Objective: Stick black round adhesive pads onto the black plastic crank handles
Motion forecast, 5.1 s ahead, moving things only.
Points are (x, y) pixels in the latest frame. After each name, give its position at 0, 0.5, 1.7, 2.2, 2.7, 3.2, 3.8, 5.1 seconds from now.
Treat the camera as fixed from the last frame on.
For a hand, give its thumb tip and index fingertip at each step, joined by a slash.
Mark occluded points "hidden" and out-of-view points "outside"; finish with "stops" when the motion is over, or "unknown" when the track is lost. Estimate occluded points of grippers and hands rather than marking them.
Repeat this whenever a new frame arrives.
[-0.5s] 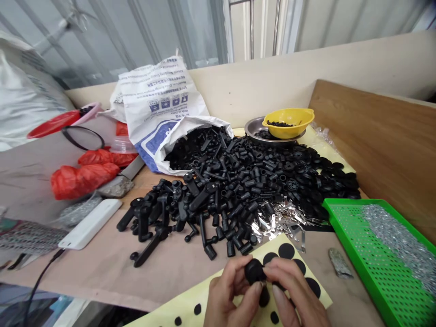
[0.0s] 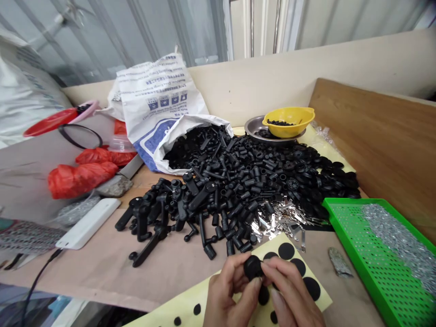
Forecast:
black plastic crank handle: (255, 278) (257, 277) (265, 283) (273, 291) (271, 293) (270, 291) (271, 298) (274, 305)
black round adhesive pad: (252, 267) (254, 267) (262, 267) (268, 269) (269, 272) (272, 271) (274, 275) (273, 282)
left hand: (259, 278)/(255, 261) (260, 278)/(255, 261) (270, 276)/(269, 264) (278, 277)/(274, 267) (281, 288)/(280, 272) (274, 287)/(277, 265) (276, 291)/(278, 270) (278, 292)/(281, 280)

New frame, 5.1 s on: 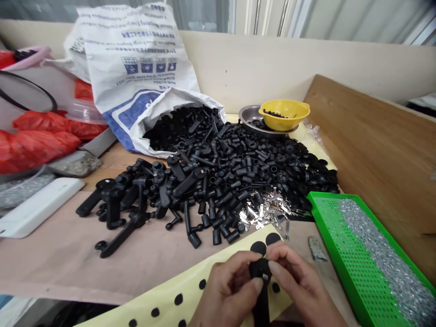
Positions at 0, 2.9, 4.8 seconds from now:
yellow adhesive backing sheet: (200, 287) (198, 316) hidden
left hand: (266, 280)/(267, 268) (130, 320)/(142, 285) (188, 188)/(196, 173)
right hand: (273, 262)/(271, 272) (291, 285)/(283, 271) unknown

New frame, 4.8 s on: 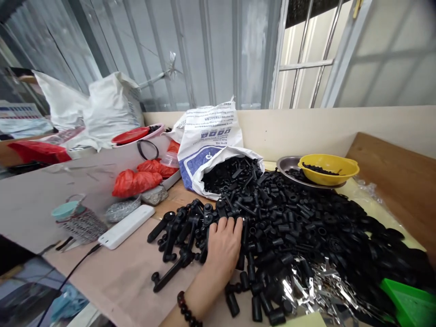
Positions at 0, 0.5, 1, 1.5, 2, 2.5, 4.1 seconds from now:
black plastic crank handle: hidden (266, 266) outside outside outside outside hidden
left hand: (233, 235)/(241, 221) (261, 271)/(265, 252) outside outside outside outside outside

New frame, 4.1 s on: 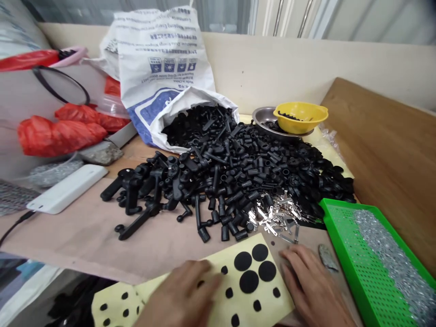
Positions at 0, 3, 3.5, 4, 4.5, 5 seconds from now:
black plastic crank handle: (198, 213) (245, 237) (244, 257) (247, 259) (248, 261) (248, 263)
left hand: (219, 291)/(235, 279) (238, 257)/(252, 252) (240, 268)/(256, 247) (242, 267)/(262, 259) (245, 270)/(263, 255) (246, 272)/(265, 262)

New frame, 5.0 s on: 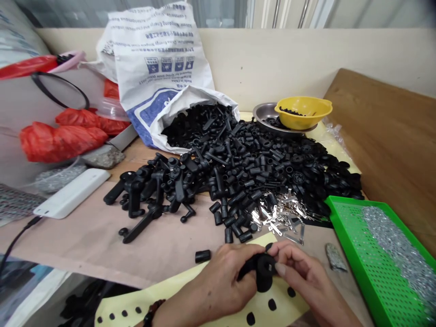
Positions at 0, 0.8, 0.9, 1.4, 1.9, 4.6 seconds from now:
black plastic crank handle: (253, 264) (254, 267) (254, 267) (260, 270) (258, 275) (274, 289)
black round adhesive pad: (266, 266) (263, 272) (263, 272) (268, 272) (265, 277) (274, 272)
left hand: (251, 274)/(271, 263) (262, 271)/(270, 259) (260, 272)/(270, 261) (263, 272)/(269, 259) (266, 277)/(270, 273) (279, 275)/(279, 262)
right hand: (275, 264)/(283, 274) (272, 268)/(280, 277) (271, 269)/(280, 278) (276, 268)/(281, 280) (274, 276)/(280, 288) (290, 273)/(293, 285)

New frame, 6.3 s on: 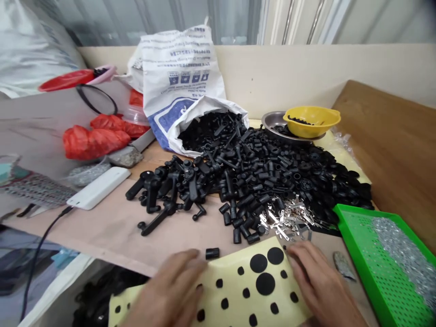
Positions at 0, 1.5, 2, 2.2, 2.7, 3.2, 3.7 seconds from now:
black plastic crank handle: (157, 221) (157, 221) (182, 224) (212, 241) (270, 262) stops
black round adhesive pad: (265, 283) hidden hidden hidden (285, 267) stops
left hand: (195, 289)/(207, 267) (194, 252)/(205, 242) (176, 230)/(180, 227) (216, 239)/(212, 229) (276, 273)/(280, 257) (276, 271)/(290, 256) (277, 268)/(287, 260)

